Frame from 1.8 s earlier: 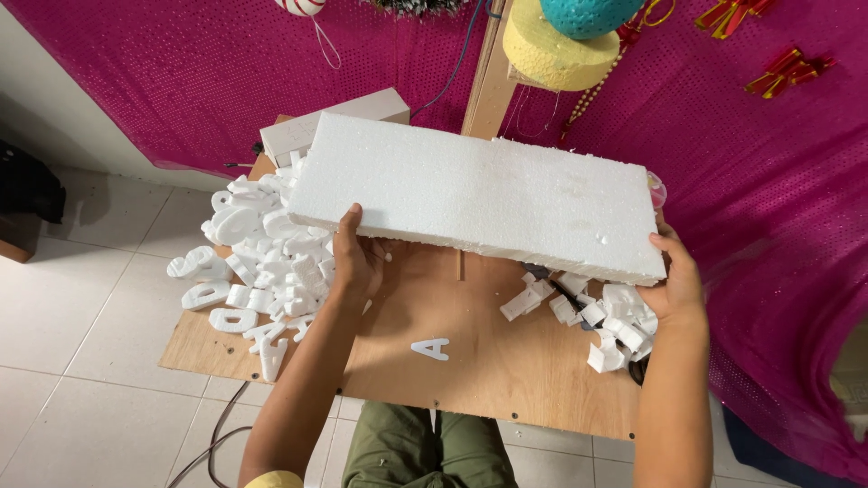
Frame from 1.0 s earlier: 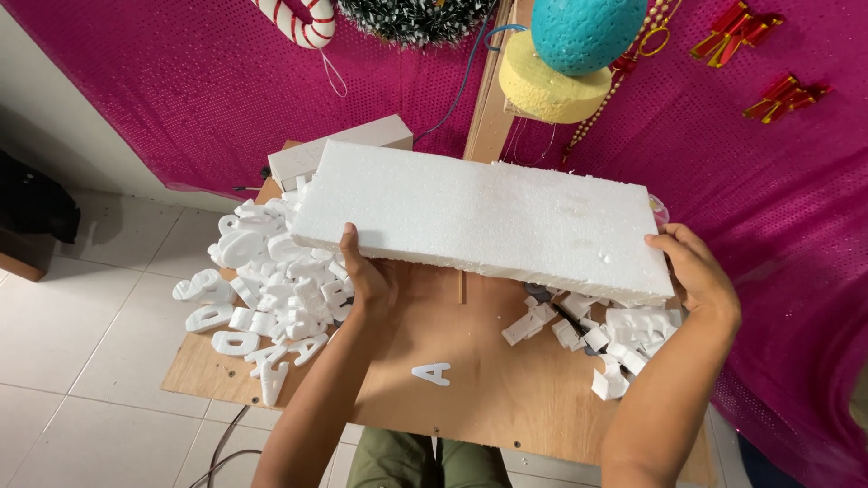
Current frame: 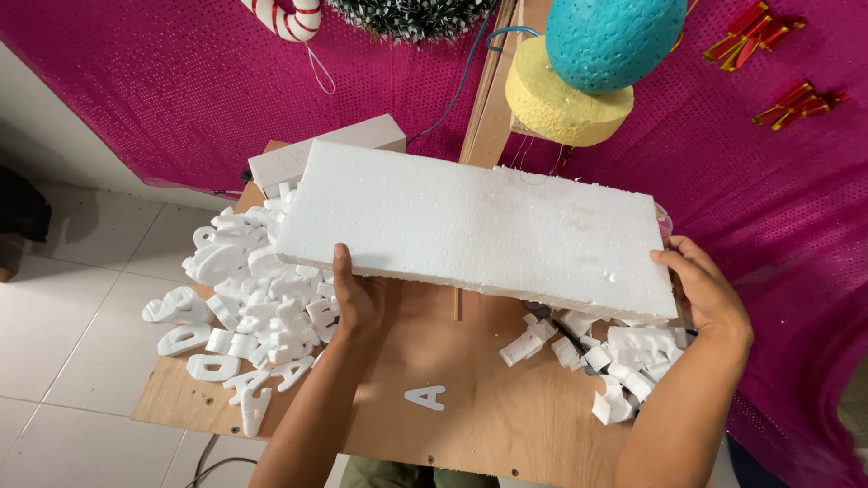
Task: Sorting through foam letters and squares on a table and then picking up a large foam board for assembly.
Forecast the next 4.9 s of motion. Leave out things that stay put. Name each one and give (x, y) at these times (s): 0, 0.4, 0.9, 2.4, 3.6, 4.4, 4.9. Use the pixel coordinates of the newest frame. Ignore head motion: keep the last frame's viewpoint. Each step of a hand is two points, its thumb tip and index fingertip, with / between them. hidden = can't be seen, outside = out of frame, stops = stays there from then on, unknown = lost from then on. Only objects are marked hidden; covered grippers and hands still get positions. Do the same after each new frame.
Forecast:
large white foam board: (480, 226) (481, 227) (481, 223) (482, 218) (483, 212) stops
left hand: (342, 245)/(387, 222) (341, 243)/(380, 260) (340, 241)/(379, 282) (337, 240)/(380, 254) (352, 237)/(367, 263) (372, 236)/(372, 270) (372, 236)/(372, 276)
right hand: (656, 253)/(650, 250) (657, 251)/(651, 248) (659, 249)/(653, 247) (656, 240)/(652, 231) (656, 235)/(651, 226) (656, 230)/(653, 217) (640, 243)/(649, 204)

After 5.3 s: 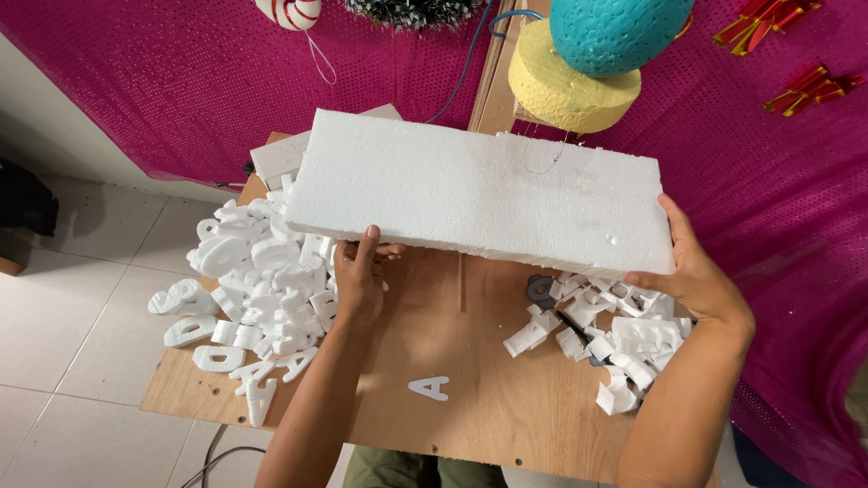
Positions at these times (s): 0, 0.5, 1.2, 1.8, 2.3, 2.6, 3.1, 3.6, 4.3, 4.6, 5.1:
large white foam board: (484, 194) (485, 191) (485, 187) (486, 185) (486, 183) (485, 181) (486, 179) (486, 178) (486, 174) stops
left hand: (375, 226)/(373, 263) (373, 224)/(371, 256) (375, 227)/(371, 240) (375, 228)/(363, 248) (378, 228)/(365, 247) (378, 228)/(364, 247) (378, 230)/(366, 246) (378, 229)/(369, 238) (380, 230)/(373, 233) (381, 229)/(373, 224) (381, 229)/(374, 218)
right hand: (630, 274)/(661, 195) (623, 276)/(651, 199) (623, 270)/(650, 199) (622, 265)/(650, 197) (623, 262)/(650, 196) (621, 261)/(649, 196) (620, 258)/(648, 195) (621, 256)/(649, 195) (620, 253)/(646, 194) (621, 251)/(646, 193) (628, 232)/(647, 190)

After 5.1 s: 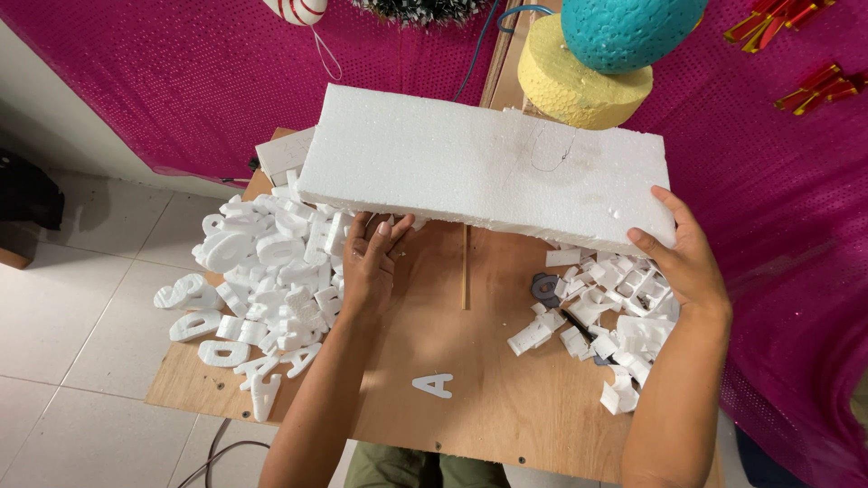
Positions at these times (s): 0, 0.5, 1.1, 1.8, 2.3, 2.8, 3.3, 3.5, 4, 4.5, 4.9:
left hand: (385, 226)/(378, 214) (385, 226)/(378, 213) (386, 231)/(373, 228) (378, 230)/(392, 207) (380, 230)/(396, 204) (380, 230)/(396, 202) stops
right hand: (633, 230)/(653, 188) (630, 230)/(654, 187) (629, 229)/(654, 187) (625, 228)/(653, 185) (624, 228)/(653, 184) (622, 228)/(652, 184) (618, 226)/(650, 182) (617, 226)/(650, 181) (613, 225)/(648, 181) (609, 224)/(646, 181) (606, 226)/(646, 183)

